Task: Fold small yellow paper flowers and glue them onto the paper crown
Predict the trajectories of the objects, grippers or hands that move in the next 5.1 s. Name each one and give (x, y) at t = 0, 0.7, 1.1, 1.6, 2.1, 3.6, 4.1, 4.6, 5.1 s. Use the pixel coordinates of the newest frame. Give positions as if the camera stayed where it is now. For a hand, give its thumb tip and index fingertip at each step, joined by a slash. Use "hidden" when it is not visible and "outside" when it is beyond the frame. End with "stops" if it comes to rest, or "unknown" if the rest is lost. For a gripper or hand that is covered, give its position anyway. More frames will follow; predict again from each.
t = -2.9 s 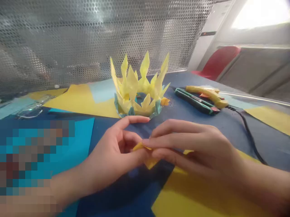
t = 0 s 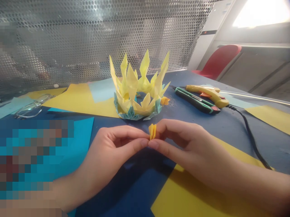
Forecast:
small folded yellow paper flower: (152, 133) (150, 136) (147, 137) (149, 139) (150, 138) (149, 140) (151, 143) (152, 137) (148, 129)
left hand: (152, 139)/(152, 140) (152, 138)/(151, 140) (145, 134)/(149, 141) (146, 137)/(147, 142) (138, 140)/(150, 154) (150, 142)/(142, 144) (150, 144)/(145, 144) (150, 140)/(153, 140) (153, 138)/(154, 125)
right hand: (148, 145)/(157, 149) (148, 141)/(156, 148) (148, 145)/(155, 152) (152, 139)/(157, 153) (152, 143)/(158, 155) (147, 148)/(148, 143) (153, 149)/(150, 149) (156, 144)/(153, 145) (153, 135)/(155, 139)

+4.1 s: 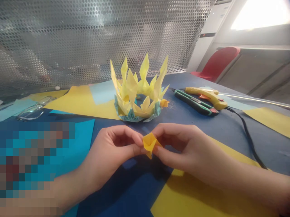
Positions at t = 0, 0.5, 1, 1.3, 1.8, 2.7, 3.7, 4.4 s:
small folded yellow paper flower: (150, 145) (151, 139) (147, 131) (137, 132) (135, 131) (133, 138) (132, 132) (137, 134)
left hand: (149, 146)/(144, 146) (149, 142)/(152, 142) (152, 140)/(153, 128) (144, 131)/(145, 127) (138, 125)/(141, 124) (141, 131)/(146, 128) (142, 129)/(141, 124) (137, 127)/(139, 122)
right hand: (152, 151)/(149, 151) (155, 146)/(152, 147) (152, 137)/(154, 141) (144, 134)/(143, 137) (143, 132)/(149, 138) (138, 144)/(137, 145) (134, 133)/(139, 137) (136, 129)/(138, 131)

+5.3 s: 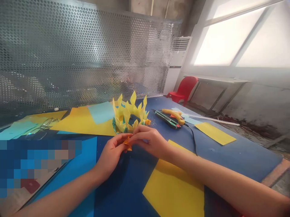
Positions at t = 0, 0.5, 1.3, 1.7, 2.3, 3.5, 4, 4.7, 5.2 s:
small folded yellow paper flower: (128, 143) (129, 139) (129, 141) (127, 141) (130, 142) (128, 138) (129, 137) (132, 138) (131, 139)
left hand: (130, 142)/(132, 135) (129, 136)/(131, 139) (132, 137)/(135, 139) (130, 139)/(135, 139) (136, 144)/(134, 133) (132, 138)/(132, 130) stops
right hand: (132, 140)/(129, 145) (134, 137)/(131, 141) (131, 141)/(130, 141) (132, 141)/(130, 143) (135, 141)/(132, 145) (131, 140)/(131, 139) stops

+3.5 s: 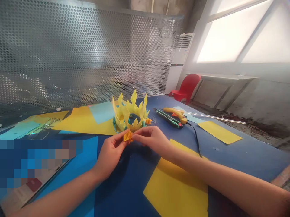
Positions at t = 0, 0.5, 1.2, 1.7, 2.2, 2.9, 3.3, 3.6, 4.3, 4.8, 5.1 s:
small folded yellow paper flower: (128, 137) (129, 136) (132, 137) (131, 138) (129, 141) (128, 144) (131, 142) (132, 136) (128, 141) stops
left hand: (132, 138)/(132, 129) (132, 137)/(131, 128) (132, 138)/(131, 129) (132, 138)/(131, 129) (129, 137)/(132, 132) (129, 142)/(136, 139) (132, 137)/(134, 141) (133, 138)/(135, 132) (132, 134)/(132, 143) (130, 134)/(132, 137) (129, 134)/(134, 138)
right hand: (131, 139)/(131, 138) (131, 136)/(132, 138) (133, 134)/(135, 138) (132, 135)/(133, 139) (132, 143)/(131, 144) (132, 146)/(131, 147) (134, 145)/(133, 148) (132, 134)/(133, 139) (132, 143)/(131, 144) (134, 143)/(136, 148) (132, 146)/(138, 150)

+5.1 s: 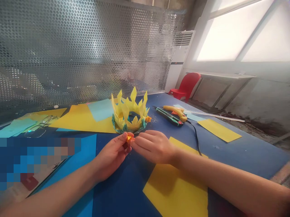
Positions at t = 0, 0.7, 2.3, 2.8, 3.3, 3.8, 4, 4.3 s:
small folded yellow paper flower: (129, 139) (132, 140) (139, 148) (136, 148) (136, 149) (138, 149) (138, 148) (140, 146)
yellow hot glue gun: (176, 111) (176, 111) (176, 111) (176, 111) (176, 111) (177, 110) (178, 103) (182, 90)
left hand: (129, 131)/(134, 136) (131, 137)/(136, 141) (141, 149)/(146, 140) (144, 151)/(145, 146) (143, 149)/(145, 147) (146, 154)/(145, 139) (144, 152)/(139, 143) (141, 147)/(142, 140)

